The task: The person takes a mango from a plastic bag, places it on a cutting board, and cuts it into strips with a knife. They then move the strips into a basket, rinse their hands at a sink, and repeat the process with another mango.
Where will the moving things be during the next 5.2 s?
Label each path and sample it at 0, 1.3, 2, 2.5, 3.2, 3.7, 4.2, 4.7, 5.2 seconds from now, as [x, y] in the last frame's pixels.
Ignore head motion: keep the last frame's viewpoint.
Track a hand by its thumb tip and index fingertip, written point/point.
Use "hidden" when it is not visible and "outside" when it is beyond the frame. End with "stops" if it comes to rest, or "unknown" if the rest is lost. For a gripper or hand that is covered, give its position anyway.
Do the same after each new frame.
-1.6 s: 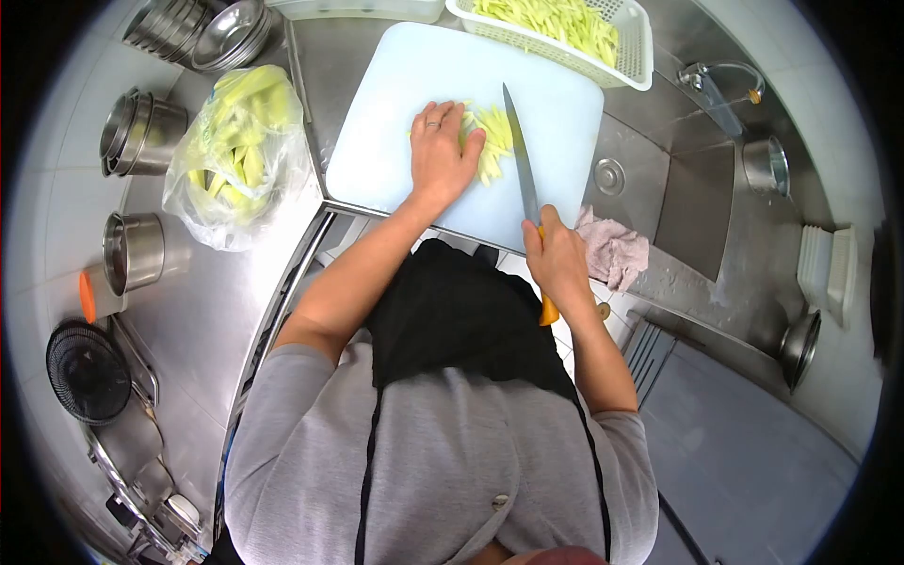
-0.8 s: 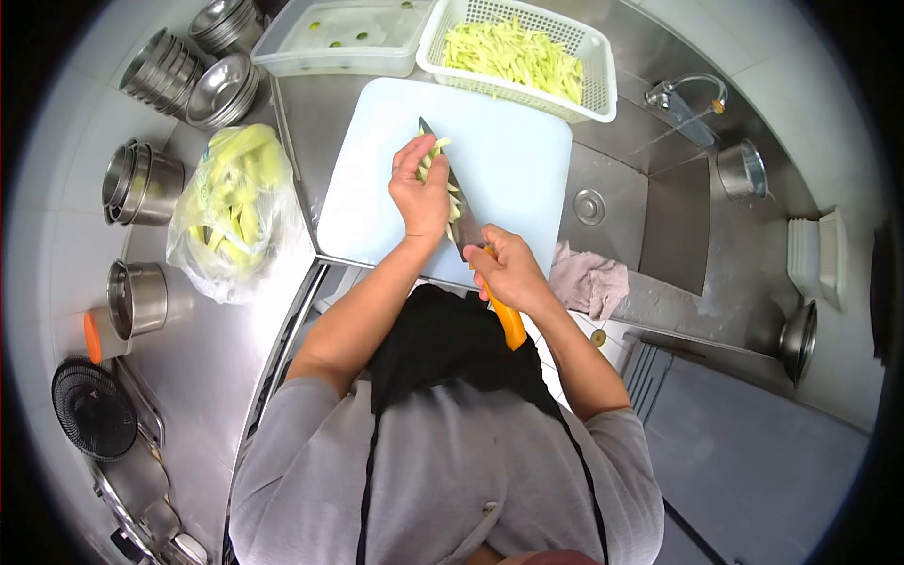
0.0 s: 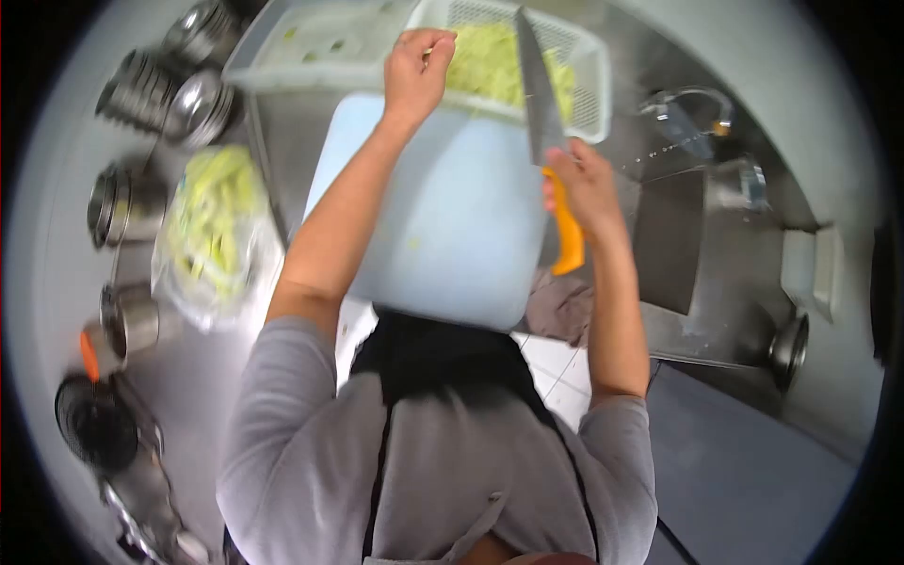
chef's knife with orange handle: [547, 141] [484, 324] [457, 241] stops
clear plastic bag of mango pieces: [215, 233] [215, 233] [215, 233] [215, 233] [216, 234] [223, 215] [218, 221] stops
left hand: [449, 42]/[456, 34] [414, 240]/[414, 233] [401, 113]/[406, 87] [252, 251]/[246, 237] [220, 273]/[215, 264] [209, 259]/[203, 256] [208, 264]/[200, 263] [213, 191]/[208, 196] [211, 186]/[207, 184]
right hand: [549, 151]/[554, 168] [496, 345]/[492, 351] [484, 268]/[498, 253] [667, 130]/[665, 130] [715, 162]/[707, 162] [699, 157]/[691, 157] [695, 129]/[686, 126] [690, 125]/[684, 125] [670, 187]/[679, 178]

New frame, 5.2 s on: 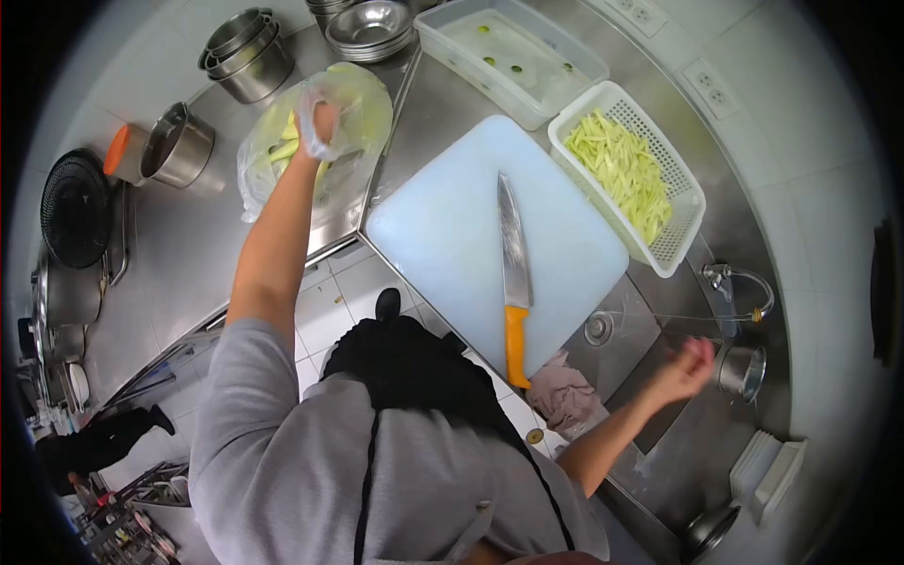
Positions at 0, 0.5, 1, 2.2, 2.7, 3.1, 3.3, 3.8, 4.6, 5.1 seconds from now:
chef's knife with orange handle: [517, 281] [522, 281] [523, 276] [532, 272] [543, 288] [540, 309] [534, 308] [526, 318] [523, 289] [523, 289]
peeled green mango piece: hidden [257, 164] [472, 237] [474, 235] [475, 233] [485, 208] [475, 220] [471, 241] [449, 218] [447, 221]
left hand: [337, 99]/[334, 94] [230, 174]/[231, 163] [440, 235]/[425, 201] [297, 350]/[291, 332] [435, 254]/[448, 223] [479, 218]/[480, 207] [472, 217]/[474, 218] [453, 251]/[473, 226] [453, 235]/[449, 215] [449, 235]/[449, 217]
right hand: [696, 343]/[705, 340] [500, 320]/[522, 299] [512, 322]/[527, 300] [521, 315]/[526, 284] [545, 324]/[545, 318] [544, 343]/[545, 335] [530, 347]/[535, 341] [526, 351]/[535, 344] [700, 334]/[716, 321] [718, 335]/[739, 320]

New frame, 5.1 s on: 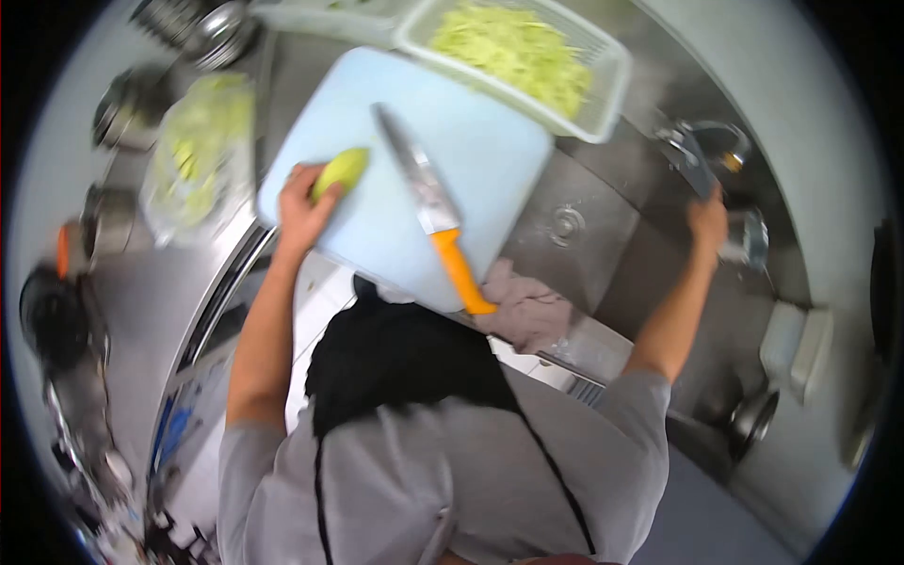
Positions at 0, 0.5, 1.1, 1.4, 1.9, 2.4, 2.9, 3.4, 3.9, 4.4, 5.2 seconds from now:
chef's knife with orange handle: [435, 212] [442, 211] [436, 211] [436, 211] [436, 211] [436, 211] [437, 210] [433, 221] [400, 239] [394, 254] [393, 292]
peeled green mango piece: [339, 174] [348, 171] [338, 178] [336, 180] [336, 179] [343, 179] [356, 184] [341, 185] [360, 195] stops
right hand: [696, 203]/[716, 183] [453, 250]/[465, 230] [695, 174]/[689, 173] [692, 152]/[691, 153] [692, 155]/[690, 153] [710, 183]/[709, 185] [442, 258]/[456, 227] [420, 262]/[436, 240] [399, 275]/[412, 257] [397, 292]/[410, 276] [404, 339]/[408, 338]

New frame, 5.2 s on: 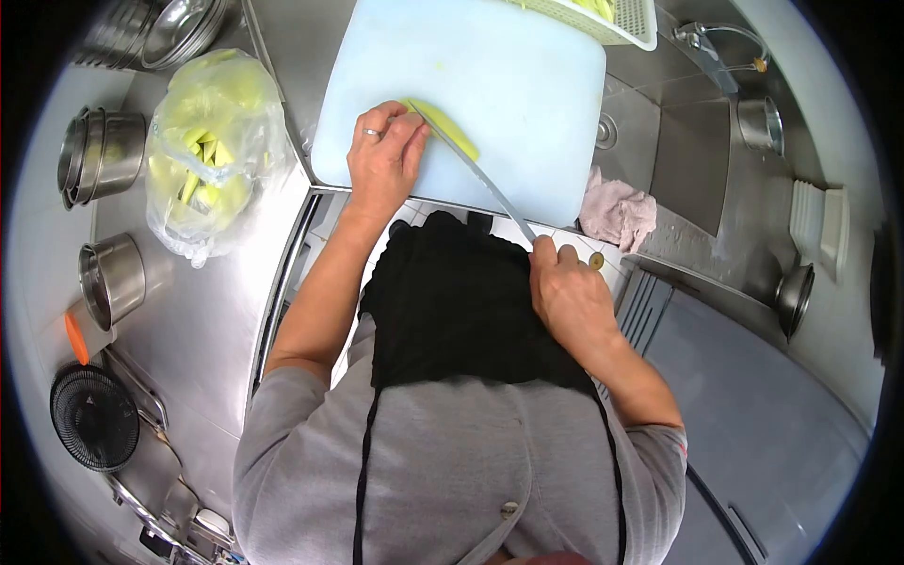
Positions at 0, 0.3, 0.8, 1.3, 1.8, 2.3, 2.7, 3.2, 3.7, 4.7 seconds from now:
chef's knife with orange handle: [517, 219] [504, 202] [493, 150] [500, 192] [498, 203] [493, 198] [473, 171] [490, 130] [500, 155] [507, 166]
peeled green mango piece: [442, 130] [442, 127] [436, 129] [430, 134] [427, 133] [427, 131] [416, 124] [418, 120] [428, 130] [416, 139]
short green mango slice: hidden hidden hidden hidden hidden hidden hidden [483, 99] [507, 97] [507, 97]
left hand: [425, 127]/[419, 118] [424, 125]/[419, 118] [420, 125]/[415, 118] [415, 128]/[409, 123] [412, 126]/[406, 122] [412, 124]/[406, 121] [411, 125]/[407, 120] [419, 135]/[411, 130] [413, 129]/[405, 116] [429, 155]/[404, 147]
right hand: [544, 265]/[550, 262] [537, 246]/[539, 244] [511, 178]/[526, 179] [523, 232]/[539, 236] [526, 245]/[541, 250] [527, 244]/[531, 244] [510, 215]/[516, 215] [511, 153]/[525, 155] [518, 186]/[530, 180] [529, 197]/[535, 187]

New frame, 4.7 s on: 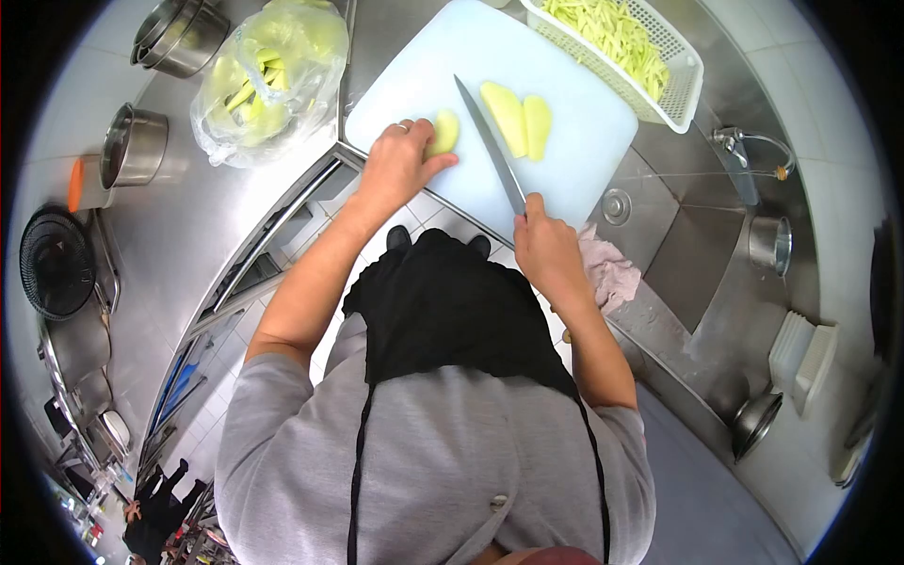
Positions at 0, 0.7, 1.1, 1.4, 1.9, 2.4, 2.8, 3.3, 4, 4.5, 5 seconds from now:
chef's knife with orange handle: [511, 188] [507, 186] [510, 194] [500, 180] [496, 179] [489, 186] [488, 189] [487, 191] [479, 190] [502, 171] [504, 164]
peeled green mango piece: [442, 134] [458, 137] [460, 140] [460, 139] [458, 141] [458, 139] [458, 139] [456, 139] [477, 118] stops
left hand: [447, 152]/[429, 137] [453, 135]/[454, 129] [452, 135]/[456, 127] [450, 136]/[454, 128] [447, 142]/[449, 137] [444, 143]/[444, 139] [442, 146]/[444, 141] [440, 153]/[443, 146] [494, 107]/[509, 83] [496, 98]/[505, 81] [502, 72]/[505, 65]
right hand: [520, 220]/[529, 214] [521, 221]/[531, 220] [527, 228]/[530, 224] [519, 215]/[522, 211] [512, 216]/[515, 210] [508, 226]/[512, 220] [508, 226]/[510, 219] [506, 225]/[509, 221] [501, 219]/[502, 212] [518, 198]/[520, 195] [518, 199]/[522, 193]

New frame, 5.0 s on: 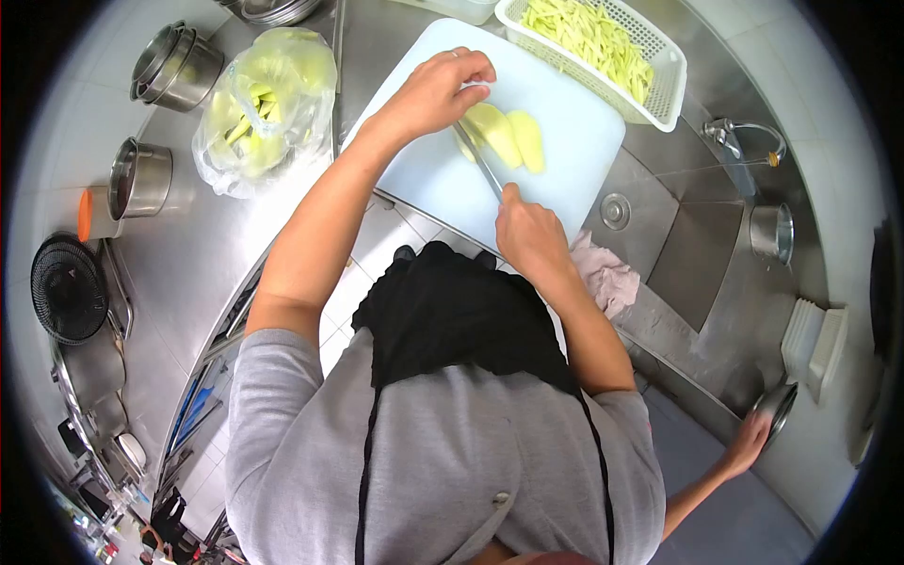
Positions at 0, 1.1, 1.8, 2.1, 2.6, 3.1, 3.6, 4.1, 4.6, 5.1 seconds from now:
chef's knife with orange handle: [493, 181] [464, 179] [452, 168] [448, 163] [444, 161] [435, 158] [428, 156] [425, 153] [453, 148] [404, 172]
long green mango slice: [496, 133] [441, 132] [401, 132] [407, 139] [409, 139] [401, 137] [393, 133] [389, 132] [388, 123] [332, 88]
left hand: [481, 91]/[484, 83] [435, 138]/[440, 131] [396, 122]/[407, 106] [411, 141]/[416, 131] [414, 133]/[418, 130] [410, 128]/[414, 126] [393, 129]/[400, 123] [394, 130]/[397, 123] [395, 131]/[402, 116] [342, 101]/[338, 78]
right hand: [509, 214]/[513, 207] [461, 191]/[465, 205] [452, 186]/[465, 180] [454, 193]/[463, 189] [453, 185]/[460, 186] [442, 180]/[450, 179] [435, 178]/[444, 179] [438, 185]/[441, 175] [454, 168]/[468, 167] [400, 186]/[414, 187]

